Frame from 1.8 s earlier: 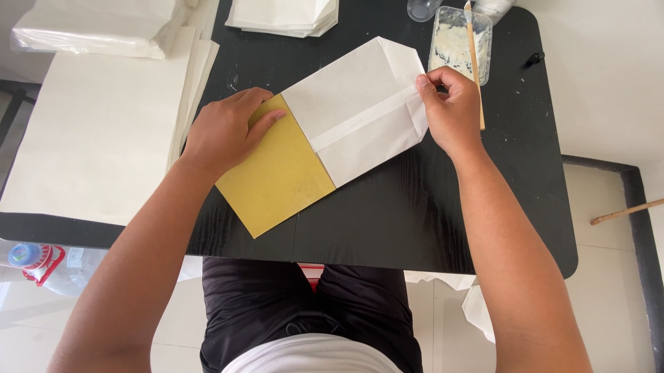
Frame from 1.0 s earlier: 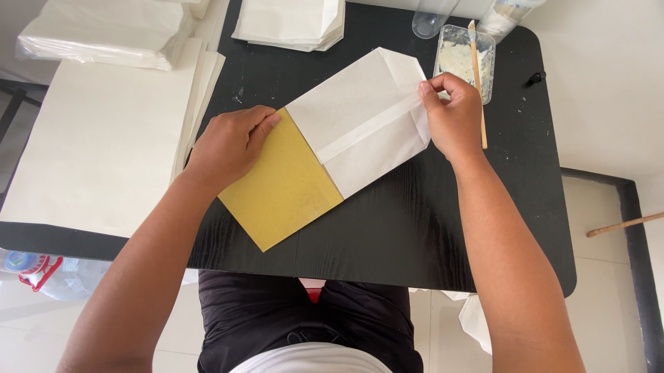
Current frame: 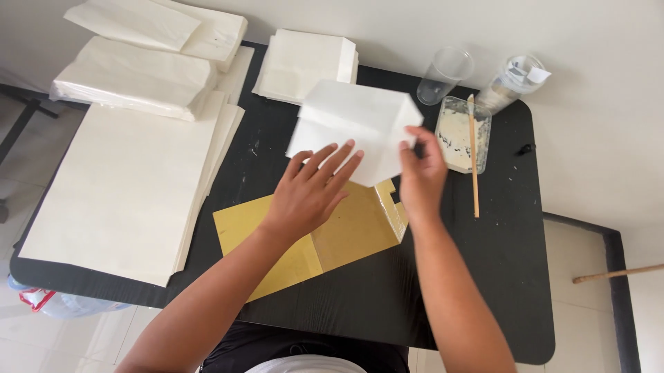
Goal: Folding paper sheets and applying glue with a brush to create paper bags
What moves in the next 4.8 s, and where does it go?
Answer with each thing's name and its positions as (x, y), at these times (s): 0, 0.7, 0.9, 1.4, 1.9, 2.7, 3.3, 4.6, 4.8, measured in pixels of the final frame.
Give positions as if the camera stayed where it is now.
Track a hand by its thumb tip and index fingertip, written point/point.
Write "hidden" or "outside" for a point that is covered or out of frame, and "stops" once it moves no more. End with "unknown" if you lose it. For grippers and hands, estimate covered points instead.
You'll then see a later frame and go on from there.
folded white paper bag: (353, 130) (301, 50) (307, 65) stops
yellow cardboard template: (309, 238) (309, 238) (309, 238) (309, 238) (317, 236) (341, 238) (335, 243) (195, 242) (195, 242)
left hand: (345, 191)/(361, 155) (299, 88)/(322, 65) (324, 96)/(328, 65) (349, 111)/(346, 86) (355, 116)/(349, 80) (253, 216)/(243, 165) (155, 280)/(159, 260) (128, 250)/(111, 245) (131, 250)/(114, 246)
right hand: (402, 147)/(407, 131) (350, 179)/(346, 165) (351, 177)/(347, 166) (348, 176)/(343, 168) (328, 202)/(339, 178) (332, 198)/(329, 172) (331, 197)/(329, 175) (182, 222)/(159, 213) (161, 206)/(153, 202)

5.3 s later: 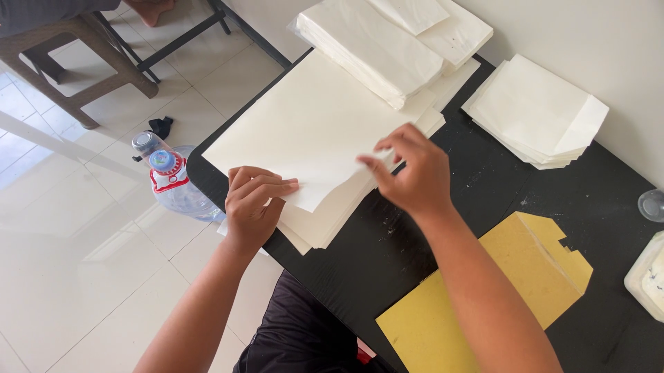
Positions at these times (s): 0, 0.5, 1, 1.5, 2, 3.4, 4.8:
white paper sheet: (306, 130) (304, 140) (300, 158) (293, 242) (476, 283) (525, 186) (522, 194)
left hand: (291, 185)/(296, 190) (290, 197)/(301, 199) (235, 231)/(239, 229) (260, 291)/(260, 297) outside (470, 148)/(466, 150) (487, 150)/(486, 150)
right hand: (357, 157)/(377, 151) (394, 110)/(403, 87) (354, 170)/(362, 118) (400, 219)/(399, 201) (512, 294)/(510, 274) (603, 297)/(635, 275) (583, 284)/(621, 271)

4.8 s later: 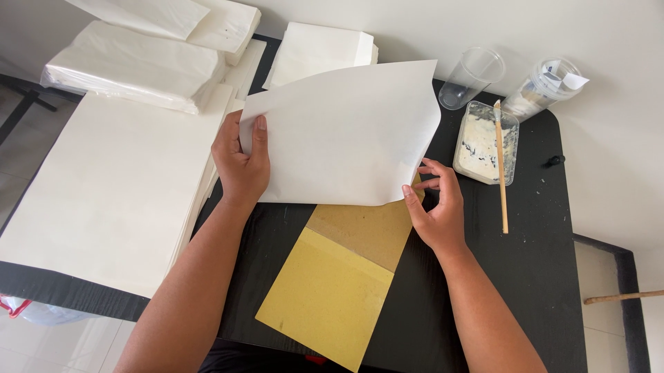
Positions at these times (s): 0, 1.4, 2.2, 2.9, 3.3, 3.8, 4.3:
white paper sheet: (340, 137) (344, 140) (348, 146) (348, 153) (351, 170) (371, 166) (462, 127)
left hand: (256, 116)/(259, 116) (258, 119)/(261, 118) (265, 122)/(267, 122) (242, 119)/(249, 131) (245, 113)/(254, 130) (272, 121)/(278, 123) (327, 171)/(338, 157)
right hand: (405, 188)/(423, 162) (417, 182)/(448, 155) (417, 183)/(448, 155) (426, 181)/(453, 157) (426, 181)/(458, 158) (466, 169)/(469, 169) (540, 170)/(532, 165)

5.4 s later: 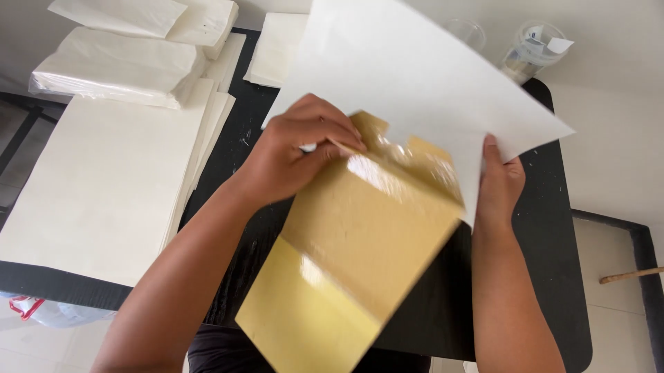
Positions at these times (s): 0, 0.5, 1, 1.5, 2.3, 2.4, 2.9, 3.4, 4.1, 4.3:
yellow cardboard template: (340, 254) (325, 228) (322, 226) (327, 226) (325, 222) (325, 223) (327, 225) (329, 224) (333, 224) (334, 226)
white paper sheet: (415, 88) (354, 158) (329, 164) stops
left hand: (354, 152)/(363, 148) (332, 135)/(334, 138) (317, 134)/(321, 137) (327, 144)/(331, 140) (320, 133)/(322, 132) (319, 135)/(321, 135) (317, 140)/(318, 139) (322, 135)/(322, 134) stops
right hand: (487, 137)/(485, 140) (413, 162)/(440, 123) (383, 180)/(386, 156) (404, 169)/(416, 141) (398, 176)/(410, 148) (400, 174)/(414, 147) (401, 171)/(409, 146) (403, 170)/(401, 147) stops

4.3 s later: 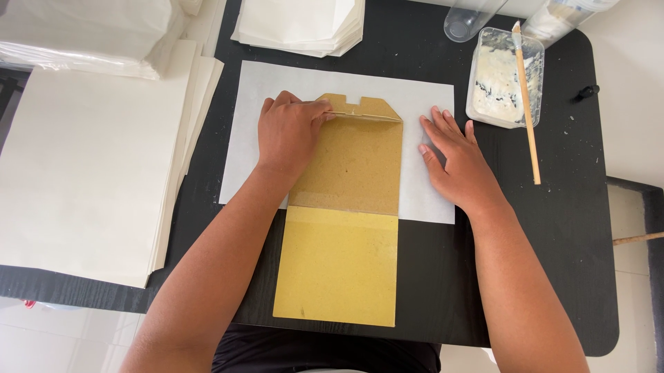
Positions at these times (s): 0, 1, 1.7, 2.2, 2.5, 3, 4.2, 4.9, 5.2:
white paper sheet: (340, 142) (340, 142) (340, 142) (340, 142) (340, 142) (340, 142) (340, 141) (308, 138) (307, 137)
left hand: (325, 110)/(327, 110) (330, 115)/(329, 113) (378, 166)/(378, 119) (374, 165)/(371, 118) (374, 164)/(371, 118) (371, 164)/(371, 117) (369, 164)/(367, 119) (350, 150)/(357, 109) (351, 139)/(364, 118)
right hand: (421, 146)/(420, 120) (421, 147)/(421, 120) (419, 147)/(420, 120) (419, 149)/(421, 121) (420, 148)/(421, 120) (419, 148)/(424, 119) (443, 143)/(443, 152) (369, 138)/(376, 152) (364, 145)/(363, 151)

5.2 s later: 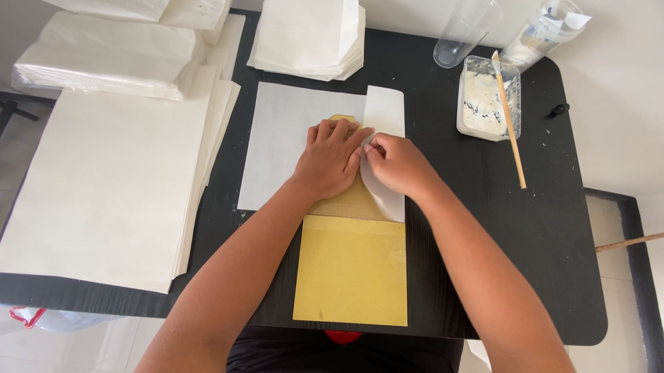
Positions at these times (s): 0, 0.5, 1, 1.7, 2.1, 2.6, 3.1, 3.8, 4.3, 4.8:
left hand: (360, 151)/(370, 133) (371, 166)/(368, 131) (370, 165)/(382, 134) (417, 145)/(415, 111) (364, 212)/(370, 175) (359, 215)/(363, 178) (357, 213)/(363, 176) (293, 155)/(269, 118) (282, 142)/(253, 121) (296, 132)/(298, 149)
right hand: (373, 156)/(371, 162) (398, 216)/(403, 164) (394, 218)/(401, 172) (396, 218)/(403, 171) (397, 218)/(404, 172) (390, 166)/(397, 134) (376, 140)/(385, 112) (362, 150)/(371, 121) stops

